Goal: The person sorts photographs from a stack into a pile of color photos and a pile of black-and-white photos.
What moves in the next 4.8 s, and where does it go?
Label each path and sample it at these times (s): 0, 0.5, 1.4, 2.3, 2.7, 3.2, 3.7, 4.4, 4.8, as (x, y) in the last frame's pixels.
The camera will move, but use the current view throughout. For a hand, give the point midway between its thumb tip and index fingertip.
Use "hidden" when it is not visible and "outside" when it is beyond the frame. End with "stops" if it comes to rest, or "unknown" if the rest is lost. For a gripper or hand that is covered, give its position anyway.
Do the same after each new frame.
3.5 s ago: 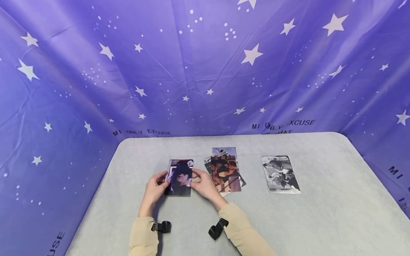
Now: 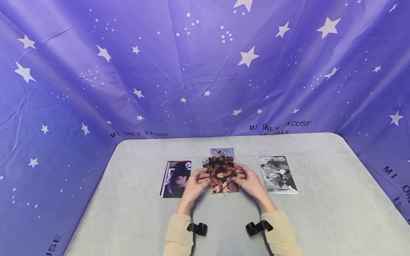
orange-brown color photo: (224, 175) (223, 175) (216, 175) (207, 177) (201, 177) (191, 178) (183, 179) (179, 180) (176, 180)
left hand: (211, 177) (210, 177) (205, 178) (196, 180) (191, 179) (182, 180) (173, 182) (167, 183) (165, 183)
right hand: (239, 173) (236, 173) (232, 174) (221, 174) (216, 174) (208, 176) (199, 177) (193, 177) (191, 177)

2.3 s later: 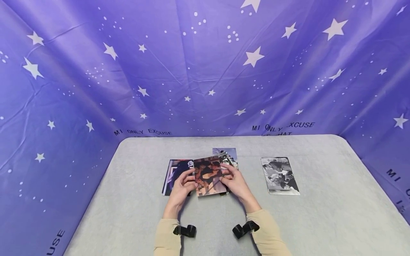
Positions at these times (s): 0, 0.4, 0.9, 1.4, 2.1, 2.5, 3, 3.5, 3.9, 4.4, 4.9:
orange-brown color photo: (209, 176) (204, 176) (194, 177) (186, 178) (181, 178) stops
left hand: (199, 178) (193, 178) (184, 179) (175, 180) (169, 181) (167, 181) (166, 180) (164, 180) (167, 178) (175, 179) (184, 178)
right hand: (224, 173) (219, 173) (211, 175) (202, 176) (195, 176) (193, 176) (193, 176) (195, 176) (198, 178) (207, 175) (221, 172)

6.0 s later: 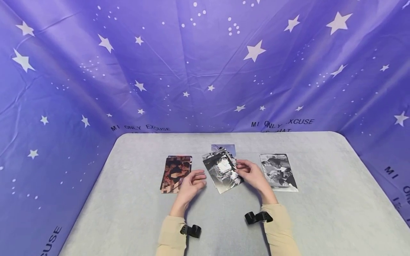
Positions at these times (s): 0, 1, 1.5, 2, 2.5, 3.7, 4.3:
dark black-and-white photo with a bright patch: (223, 171) (224, 172) (228, 176) (231, 175) (238, 174) (261, 172) (276, 174)
left hand: (208, 178) (213, 176) (216, 174) (221, 173) (229, 172) (253, 169) (267, 170)
right hand: (240, 167) (241, 170) (243, 172) (245, 173) (252, 169) (275, 169) (288, 170)

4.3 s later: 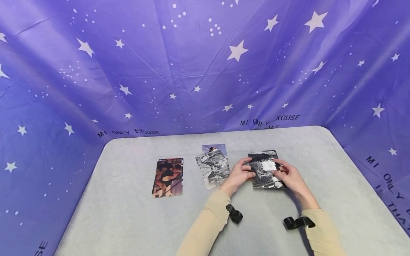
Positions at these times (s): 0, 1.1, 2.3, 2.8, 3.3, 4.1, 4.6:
left hand: (258, 168) (257, 169) (231, 168) (224, 170) (214, 172) (205, 175) (204, 174)
right hand: (277, 166) (281, 166) (273, 163) (263, 165) (252, 167) (235, 169) (232, 168)

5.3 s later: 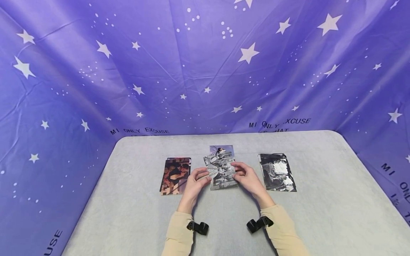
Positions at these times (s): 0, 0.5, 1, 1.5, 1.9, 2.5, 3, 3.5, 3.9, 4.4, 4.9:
gray black-and-white scene photo: (223, 172) (224, 171) (229, 171) (237, 170) (245, 170) (256, 172) (264, 174) (270, 174) (273, 173) (275, 173) (277, 173)
left hand: (211, 175) (212, 174) (220, 173) (227, 172) (234, 171) (245, 173) (255, 175) (261, 174) (265, 173) (266, 173) (269, 173)
right hand: (236, 171) (238, 170) (242, 171) (250, 171) (258, 170) (270, 171) (277, 173) (284, 173) (287, 172) (289, 172) (293, 173)

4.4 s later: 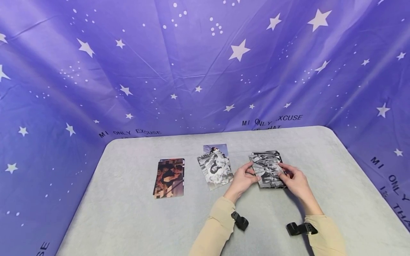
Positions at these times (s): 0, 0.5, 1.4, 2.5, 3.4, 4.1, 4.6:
left hand: (261, 171) (263, 171) (257, 175) (238, 176) (219, 176) (205, 176) (206, 176)
right hand: (283, 169) (286, 170) (286, 169) (270, 170) (252, 172) (237, 172) (235, 169)

